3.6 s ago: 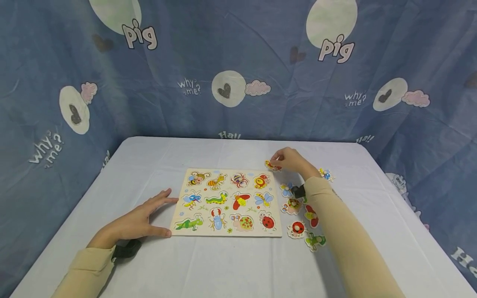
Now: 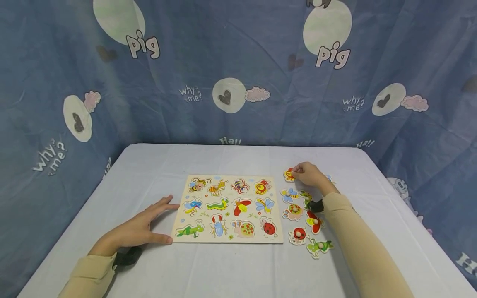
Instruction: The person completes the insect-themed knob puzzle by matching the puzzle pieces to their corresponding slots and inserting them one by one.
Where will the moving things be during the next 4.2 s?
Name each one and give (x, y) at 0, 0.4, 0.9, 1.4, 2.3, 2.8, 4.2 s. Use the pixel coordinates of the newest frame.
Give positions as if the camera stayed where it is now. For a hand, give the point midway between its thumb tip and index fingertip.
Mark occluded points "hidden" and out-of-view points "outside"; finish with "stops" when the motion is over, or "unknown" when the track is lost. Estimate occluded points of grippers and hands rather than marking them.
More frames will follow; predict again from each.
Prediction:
yellow and red bug puzzle piece: (290, 175) (289, 175) (283, 176) (275, 178) (263, 184) stops
right hand: (285, 173) (284, 173) (278, 174) (269, 178) (259, 181) (256, 184) (256, 185)

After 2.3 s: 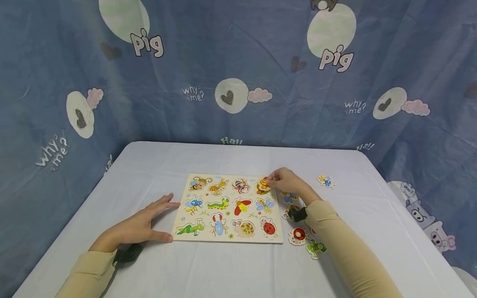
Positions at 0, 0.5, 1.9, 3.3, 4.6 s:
right hand: (260, 182) (257, 184) (257, 185) (274, 179) (317, 179)

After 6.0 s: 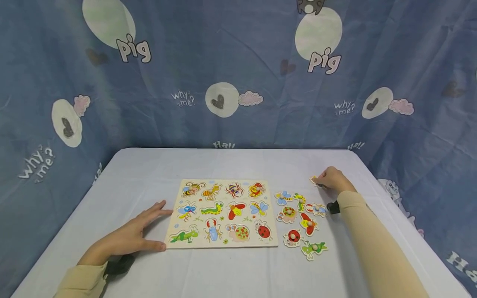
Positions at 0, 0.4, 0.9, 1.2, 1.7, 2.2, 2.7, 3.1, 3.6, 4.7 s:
blue fly puzzle piece: (318, 181) (318, 181) (318, 181) (317, 180) (313, 178) (309, 179) (302, 176) (287, 173) (271, 173) (246, 179)
right hand: (310, 183) (310, 182) (311, 182) (312, 181) (308, 179) (304, 179) (298, 176) (282, 172) (266, 173) (241, 178)

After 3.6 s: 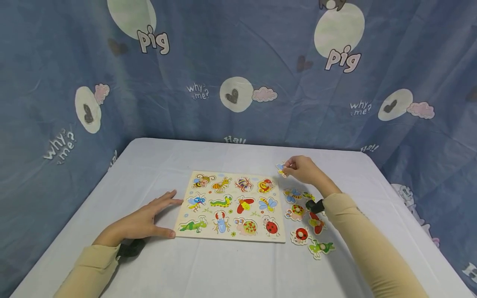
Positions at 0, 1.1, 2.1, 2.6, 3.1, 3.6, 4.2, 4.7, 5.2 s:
blue fly puzzle piece: (282, 170) (258, 174) (242, 179) (234, 183) (223, 188) (215, 193) (203, 198) (196, 201) (194, 202)
right hand: (277, 170) (251, 174) (238, 179) (229, 184) (219, 188) (210, 192) (199, 197) (193, 200) (189, 201)

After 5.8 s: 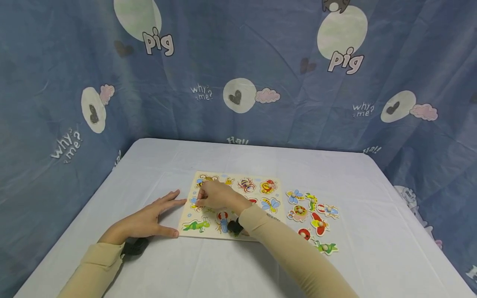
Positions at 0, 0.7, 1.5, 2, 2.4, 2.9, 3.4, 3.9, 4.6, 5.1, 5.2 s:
right hand: (192, 203) (192, 205) (201, 197) (224, 191) (237, 193) (256, 194) (268, 194) (284, 193) (296, 195) (302, 198) (303, 199)

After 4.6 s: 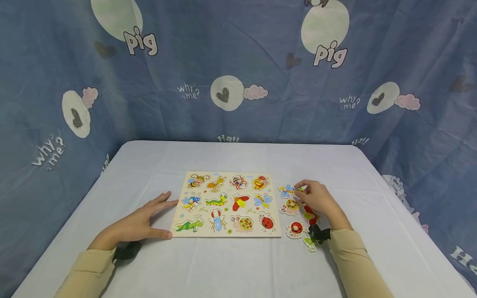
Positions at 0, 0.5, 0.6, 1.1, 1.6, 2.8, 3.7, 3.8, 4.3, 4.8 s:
green caterpillar puzzle piece: (303, 192) (303, 193) (303, 194) (303, 194) (303, 194) (301, 195) (284, 190) (280, 189) (256, 188) (237, 192)
right hand: (287, 190) (293, 193) (294, 194) (295, 195) (296, 193) (296, 193) (280, 188) (275, 188) (253, 187) (235, 191)

